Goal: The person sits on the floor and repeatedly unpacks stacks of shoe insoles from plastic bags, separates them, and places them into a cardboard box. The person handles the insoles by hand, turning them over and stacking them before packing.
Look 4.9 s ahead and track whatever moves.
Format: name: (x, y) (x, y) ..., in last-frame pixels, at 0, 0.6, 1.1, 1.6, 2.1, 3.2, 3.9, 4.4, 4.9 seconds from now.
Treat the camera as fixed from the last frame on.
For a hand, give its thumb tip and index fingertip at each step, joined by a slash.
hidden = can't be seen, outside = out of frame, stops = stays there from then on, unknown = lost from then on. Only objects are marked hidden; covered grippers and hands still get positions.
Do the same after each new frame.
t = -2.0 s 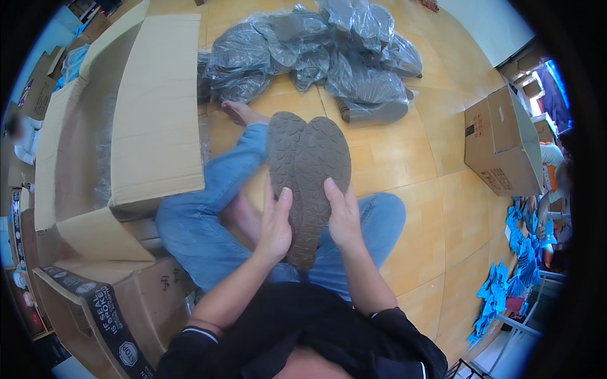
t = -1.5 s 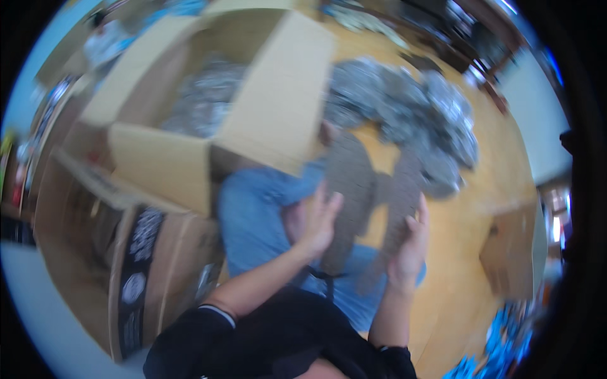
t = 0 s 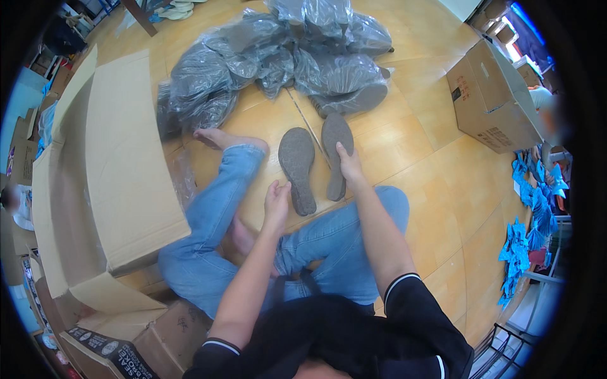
stack of brown insoles: (298, 166) (295, 161) (273, 198) (239, 255) (282, 246) (225, 263) (276, 254) (279, 252) outside
left hand: (289, 182)/(280, 182) (287, 164)/(285, 168) (254, 197)/(268, 175) (266, 210)/(256, 186) (263, 217)/(254, 194) (250, 224)/(250, 198) (262, 215)/(260, 194) (263, 216)/(252, 191) (62, 345)/(42, 335)
right hand: (338, 139)/(345, 137) (298, 163)/(315, 154) (312, 193)/(314, 164) (347, 190)/(368, 155) (326, 196)/(339, 166) (329, 198)/(369, 152) (309, 220)/(354, 168) (304, 219)/(339, 169) (323, 193)/(337, 163)

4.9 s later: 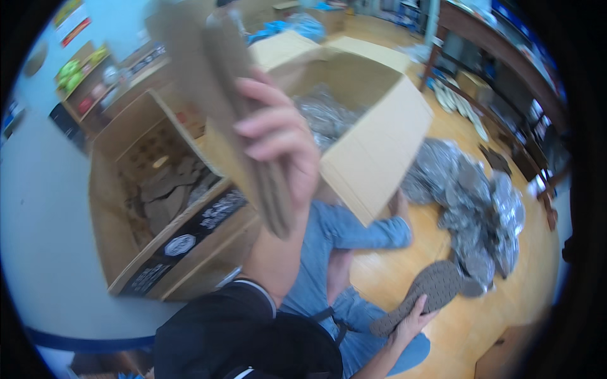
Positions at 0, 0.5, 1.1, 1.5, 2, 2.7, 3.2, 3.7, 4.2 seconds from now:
stack of brown insoles: hidden hidden hidden (427, 296) (414, 287) (419, 271) (418, 283) (423, 283) (429, 279)
stack of brown insoles: (425, 294) (399, 220) (416, 290) (412, 268) (411, 264) (409, 264) hidden hidden hidden
left hand: (238, 111)/(253, 78) (387, 213)/(407, 224) (405, 262)/(410, 257) (413, 271)/(415, 243) (406, 274)/(412, 249) (394, 288)/(397, 271) (416, 268)/(420, 254) (419, 271)/(423, 256) (372, 193)/(364, 193)
right hand: (424, 298)/(439, 294) (412, 293)/(431, 289) (416, 296)/(438, 297) (447, 293)/(451, 303) (418, 281)/(439, 288) (401, 275)/(434, 270) (404, 302)/(434, 279) (405, 301)/(434, 280) (415, 297)/(445, 273)

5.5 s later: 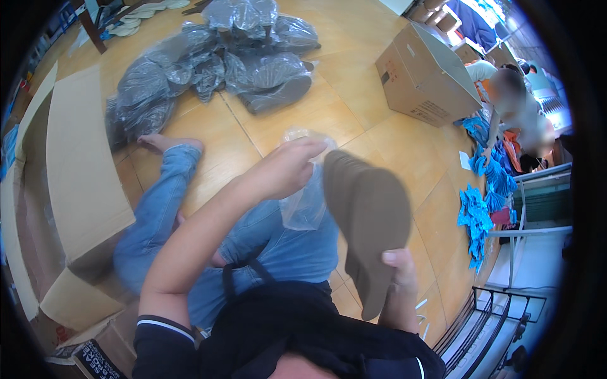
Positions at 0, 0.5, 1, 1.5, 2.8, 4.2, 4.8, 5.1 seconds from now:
stack of brown insoles: (370, 223) (342, 211) (301, 199) (252, 170) (202, 55) (62, 161) stops
clear plastic bag: (303, 189) (283, 151) (266, 154) (209, 151) (194, 74) (61, 160) stops
left hand: (308, 163)/(326, 146) (284, 185)/(309, 147) (293, 239)/(318, 222) (235, 184)/(209, 166) (138, 101)/(175, 44) (54, 161)/(55, 187) (55, 160)/(49, 166) (55, 162)/(50, 162)
right hand: (384, 254)/(368, 214) (357, 224)/(333, 206) (329, 194)/(308, 189) (258, 185)/(253, 168) (317, 172)/(295, 116) (240, 182)/(247, 174) (217, 166)/(226, 155) (86, 185)/(75, 160)

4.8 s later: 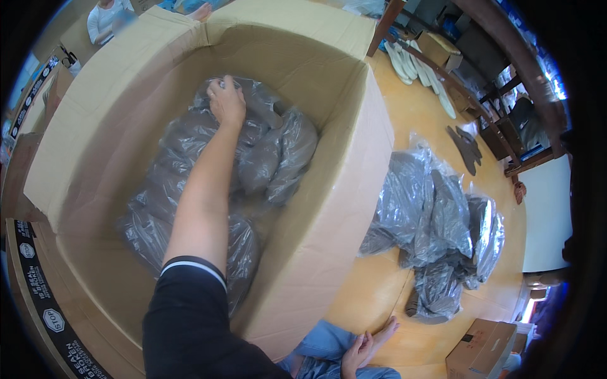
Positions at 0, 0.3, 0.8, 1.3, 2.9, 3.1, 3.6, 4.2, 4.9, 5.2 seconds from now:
stack of brown insoles: (245, 99) (243, 101) (235, 116) (240, 113) (244, 110) (241, 110) (235, 109) (233, 106) (241, 109) (242, 109)
clear plastic bag: (245, 99) (243, 101) (235, 116) (240, 113) (244, 110) (241, 110) (235, 109) (233, 106) (241, 109) (242, 109)
large open cardboard box: (218, 175) (218, 175) (202, 208) (212, 193) (213, 191) (214, 193) (208, 196) (213, 189) (213, 196) (211, 197)
left hand: (240, 90)/(227, 84) (239, 98)/(234, 86) (209, 158)/(213, 133) (244, 105)/(229, 97) (252, 125)/(243, 105) (271, 132)/(274, 111) (270, 113)/(270, 105) (280, 113)/(270, 101) (229, 102)/(203, 94) (231, 103)/(206, 91)
right hand: (358, 334)/(368, 330) (304, 325)/(326, 291) (281, 353)/(292, 352) (265, 358)/(276, 351) (259, 355)/(270, 352) (260, 354)/(268, 349) (263, 352)/(269, 348) (265, 351)/(271, 346) (271, 352)/(278, 352) (268, 354)/(277, 353)

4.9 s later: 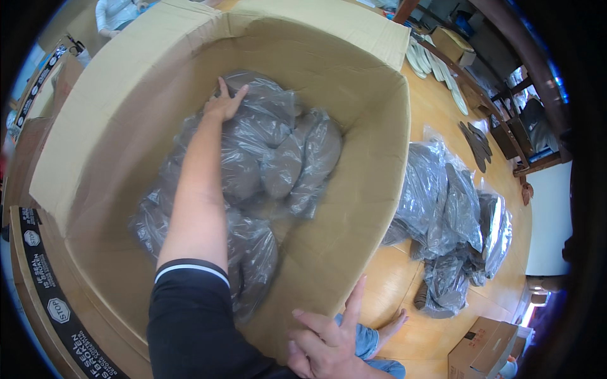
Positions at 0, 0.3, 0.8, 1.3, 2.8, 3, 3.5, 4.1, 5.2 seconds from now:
stack of brown insoles: (258, 95) (260, 95) (263, 99) (261, 97) (264, 99) (265, 99) (267, 105) (271, 110) hidden
clear plastic bag: (258, 95) (260, 95) (263, 99) (261, 97) (264, 99) (265, 99) (267, 105) (271, 110) hidden
stack of brown insoles: hidden hidden hidden hidden hidden hidden hidden (519, 270) (470, 353)
clear plastic bag: hidden hidden hidden hidden hidden hidden hidden (519, 270) (483, 351)
large open cardboard box: (232, 180) (230, 181) (232, 182) (234, 177) (239, 176) (238, 174) (236, 181) (271, 161) (229, 199)
left hand: (247, 87)/(219, 79) (248, 88)/(222, 76) (268, 86)/(257, 71) (241, 107)/(227, 100) (232, 95)/(225, 99) (228, 86)/(228, 95) (263, 102)/(248, 79) (274, 97)/(269, 85) (429, 331)/(419, 334)
right hand: (293, 339)/(301, 339) (290, 341)/(299, 340) (289, 343)/(299, 341) (290, 341)/(300, 344) (290, 342)/(296, 346) (292, 341)/(298, 346) (288, 342)/(296, 347) (278, 343)/(287, 321) (528, 327)/(527, 319)

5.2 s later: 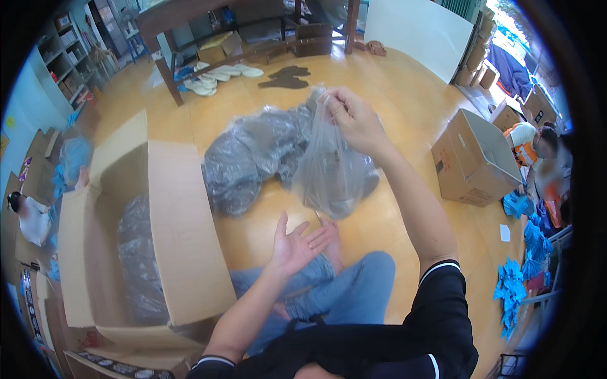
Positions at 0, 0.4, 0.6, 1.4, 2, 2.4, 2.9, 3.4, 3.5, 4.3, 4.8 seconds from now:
stack of brown insoles: (332, 180) (289, 260) (266, 249) (322, 293) (418, 277) (424, 263) (405, 252) (326, 240) (313, 234) (360, 286) (319, 269)
clear plastic bag: (330, 166) (292, 267) (276, 261) (318, 267) (239, 234) (214, 253) (218, 251) (248, 278) stops
left hand: (280, 210)/(312, 218) (245, 247)/(294, 228) (227, 274)/(259, 234) (256, 242)/(262, 214) (259, 250)/(258, 245) (249, 260)/(245, 259) (267, 254)/(255, 248) (283, 222)/(326, 202) (272, 225)/(316, 204) (362, 322)/(357, 280) (297, 266)/(321, 251)
right hand: (326, 103)/(321, 105) (333, 333)/(332, 331) (330, 328)/(330, 322) (342, 348)/(334, 273) (432, 279)/(402, 265) (435, 266)/(410, 245) (439, 261)/(400, 240) (365, 245)/(366, 206) (389, 236)/(359, 209) (386, 264)/(352, 238) (345, 261)/(340, 248)

